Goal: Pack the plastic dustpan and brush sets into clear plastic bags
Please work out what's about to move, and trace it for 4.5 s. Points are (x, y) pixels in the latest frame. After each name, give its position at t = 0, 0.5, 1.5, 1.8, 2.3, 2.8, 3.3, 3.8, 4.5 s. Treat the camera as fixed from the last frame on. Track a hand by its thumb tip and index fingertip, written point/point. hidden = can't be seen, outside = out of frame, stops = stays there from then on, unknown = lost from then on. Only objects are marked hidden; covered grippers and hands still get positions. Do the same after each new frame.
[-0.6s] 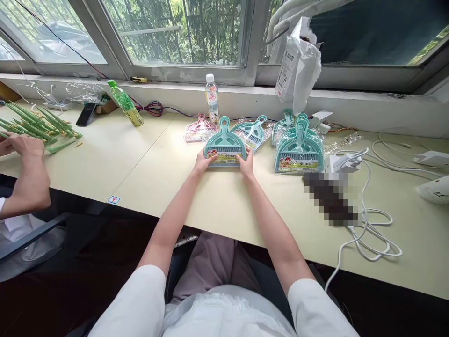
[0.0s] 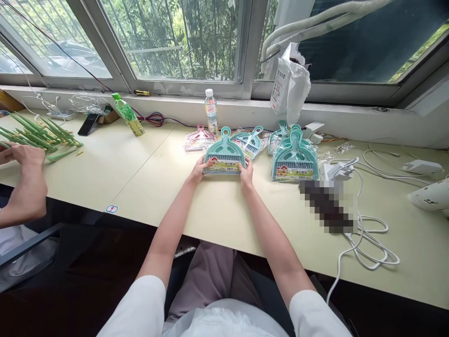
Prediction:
bagged teal dustpan and brush set: (224, 156) (221, 159) (202, 146) (194, 142) stops
teal plastic dustpan: (250, 143) (250, 143) (250, 143) (250, 143) (250, 143) (250, 143) (242, 151) (236, 160) (221, 155)
teal hand brush: (252, 143) (252, 143) (252, 143) (252, 143) (252, 143) (252, 143) (243, 151) (237, 159) (221, 155)
colorful paper label card: (252, 150) (252, 150) (252, 150) (252, 150) (252, 150) (252, 150) (237, 158) (234, 167) (225, 163)
clear plastic bag: (251, 144) (251, 144) (251, 144) (251, 144) (251, 144) (251, 144) (242, 152) (236, 161) (220, 156)
left hand: (212, 159)/(212, 155) (207, 159)/(205, 155) (186, 155)/(183, 152) (189, 159)/(187, 153) (189, 159)/(193, 156) (193, 158)/(197, 156) (206, 162)/(210, 162) (213, 161)/(212, 158) (210, 157)/(209, 152)
right hand: (239, 163)/(242, 157) (234, 166)/(237, 160) (218, 151)/(221, 145) (209, 145)/(211, 140) (208, 142)/(214, 134) (249, 156)/(257, 150) (253, 169)/(251, 163) (251, 168)/(251, 164) (240, 177)/(232, 179)

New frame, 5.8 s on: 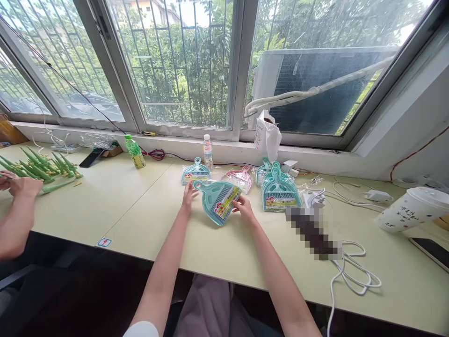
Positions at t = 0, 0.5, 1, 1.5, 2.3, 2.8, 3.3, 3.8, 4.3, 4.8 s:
teal plastic dustpan: (219, 200) (217, 209) (228, 198) (224, 196) (220, 205) (238, 209) (219, 204) (211, 207) (208, 210) (216, 207)
teal hand brush: (220, 199) (218, 208) (229, 197) (224, 195) (219, 206) (225, 210) (245, 201) (243, 211) (241, 219) (234, 211)
colorful paper label card: (227, 203) (227, 209) (237, 198) (231, 199) (297, 225) stops
clear plastic bag: (213, 199) (202, 206) (188, 203) (163, 196) stops
left hand: (191, 182)/(194, 181) (193, 185)/(196, 189) (170, 189)/(173, 189) (212, 190)/(214, 191) (214, 193)/(216, 198) (221, 197)/(225, 199) (206, 193)/(209, 195) (199, 194)/(203, 195) (201, 196)/(204, 195) (206, 197)/(204, 201)
right hand: (231, 200)/(230, 199) (231, 204)/(229, 202) (241, 196)/(241, 197) (235, 197)/(237, 197) (233, 198)/(233, 197) (227, 202)/(230, 202) (245, 192)/(243, 195) (243, 201)/(245, 201) (236, 208)/(237, 206) (235, 200)/(236, 196)

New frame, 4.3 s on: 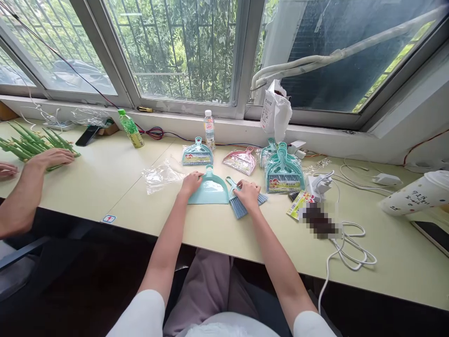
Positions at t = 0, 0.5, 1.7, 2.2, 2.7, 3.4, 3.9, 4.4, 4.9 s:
teal plastic dustpan: (209, 190) (217, 187) (235, 195) (235, 195) (237, 190) (223, 173) stops
teal hand brush: (242, 199) (235, 191) (236, 194) (236, 194) (235, 189) (225, 174) stops
left hand: (201, 176)/(205, 176) (206, 178)/(205, 181) (214, 183)/(221, 180) (214, 182)/(219, 182) (222, 180)/(222, 170) (220, 180)/(217, 169) stops
right hand: (237, 189)/(238, 187) (237, 181)/(237, 177) (226, 187)/(225, 185) (226, 186)/(225, 186) (231, 183)/(230, 179) (302, 190)/(314, 179) (299, 189)/(309, 180) (298, 185)/(306, 173) (300, 192)/(304, 183)

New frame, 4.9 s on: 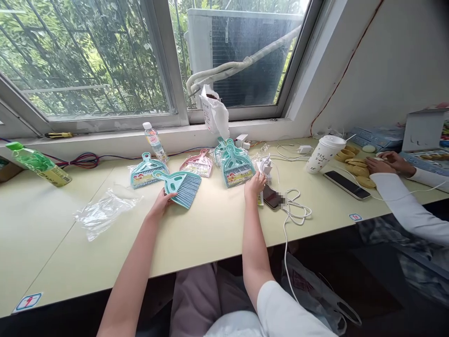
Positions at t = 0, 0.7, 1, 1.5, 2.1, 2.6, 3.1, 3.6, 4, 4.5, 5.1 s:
teal plastic dustpan: (181, 187) (182, 187) (182, 187) (184, 187) (190, 201) (188, 195) (174, 185) (181, 190) (183, 191) (179, 185) (182, 185)
teal hand brush: (182, 187) (183, 187) (183, 187) (185, 187) (188, 198) (187, 192) (175, 184) (180, 188) (182, 189) (179, 183) (182, 183)
colorful paper label card: (260, 198) (260, 198) (246, 197) (229, 174) (188, 208) (187, 203) (185, 194) (185, 197) (188, 198) (185, 191) (188, 191)
left hand: (178, 193)/(175, 186) (179, 194)/(175, 186) (179, 194)/(176, 186) (178, 193)/(176, 185) (182, 195)/(185, 190) (182, 198)/(181, 185) (169, 190)/(163, 182) (172, 188)/(173, 182) (180, 198)/(176, 183) (176, 193)/(168, 180) (179, 195)/(170, 180)
right hand: (253, 180)/(254, 171) (255, 181)/(256, 172) (253, 178)/(251, 173) (228, 167)/(228, 164) (177, 212)/(179, 199) (180, 204)/(182, 192) (194, 192)/(194, 183) (196, 186)/(192, 186) (199, 186)/(196, 185) (197, 182)/(205, 175) (188, 189)/(191, 187)

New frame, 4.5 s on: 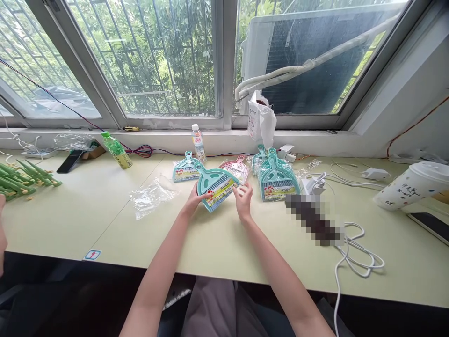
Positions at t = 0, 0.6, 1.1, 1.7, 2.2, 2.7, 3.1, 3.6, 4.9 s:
clear plastic bag: (152, 196) (152, 196) (152, 196) (152, 196) (162, 195) (151, 202) (150, 205) (174, 182) (188, 183)
left hand: (212, 194)/(206, 179) (215, 196)/(208, 179) (215, 197)/(208, 180) (192, 184)/(188, 179) (190, 195)/(197, 190) (172, 196)/(173, 189) (168, 197)/(167, 191) (179, 185)/(183, 180) (187, 190)/(194, 191)
right hand: (234, 188)/(242, 182) (224, 192)/(226, 191) (222, 194)/(226, 191) (223, 193)/(227, 191) (224, 194)/(227, 192) (223, 195)/(227, 192) (223, 195)/(227, 192) (224, 194)/(228, 192) (221, 197)/(224, 192)

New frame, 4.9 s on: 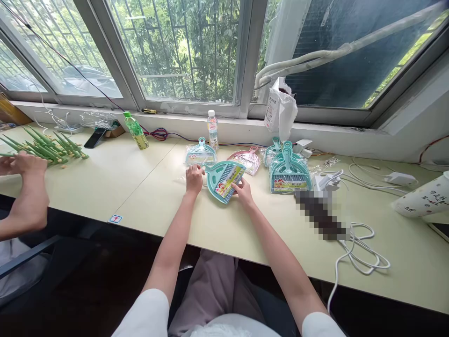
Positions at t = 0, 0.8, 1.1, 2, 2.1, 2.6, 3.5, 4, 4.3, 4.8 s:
teal plastic dustpan: (224, 180) (229, 174) (228, 175) (231, 172) (232, 171) (236, 170) stops
teal hand brush: (224, 178) (230, 172) (228, 173) (230, 170) (232, 169) (235, 168) stops
colorful paper label card: (230, 182) (234, 177) (234, 179) (236, 178) (236, 178) (240, 176) (240, 176) (239, 179) stops
clear plastic bag: (200, 167) (207, 158) (215, 160) (223, 164) (225, 164) (233, 165) (236, 167) (236, 169) stops
left hand: (198, 173)/(204, 175) (192, 161)/(197, 160) (213, 174)/(213, 166) (221, 176)/(226, 178) (221, 175)/(227, 177) (227, 175)/(230, 176) (228, 174)/(226, 171) (230, 181)/(226, 173) stops
right hand: (231, 183)/(233, 179) (234, 180)/(238, 177) (234, 180)/(236, 179) (236, 179)/(237, 178) (236, 179)/(238, 178) (239, 178)/(241, 177) (240, 178)/(242, 176) (247, 176)/(247, 176) (254, 177)/(253, 176) (254, 176)/(253, 176)

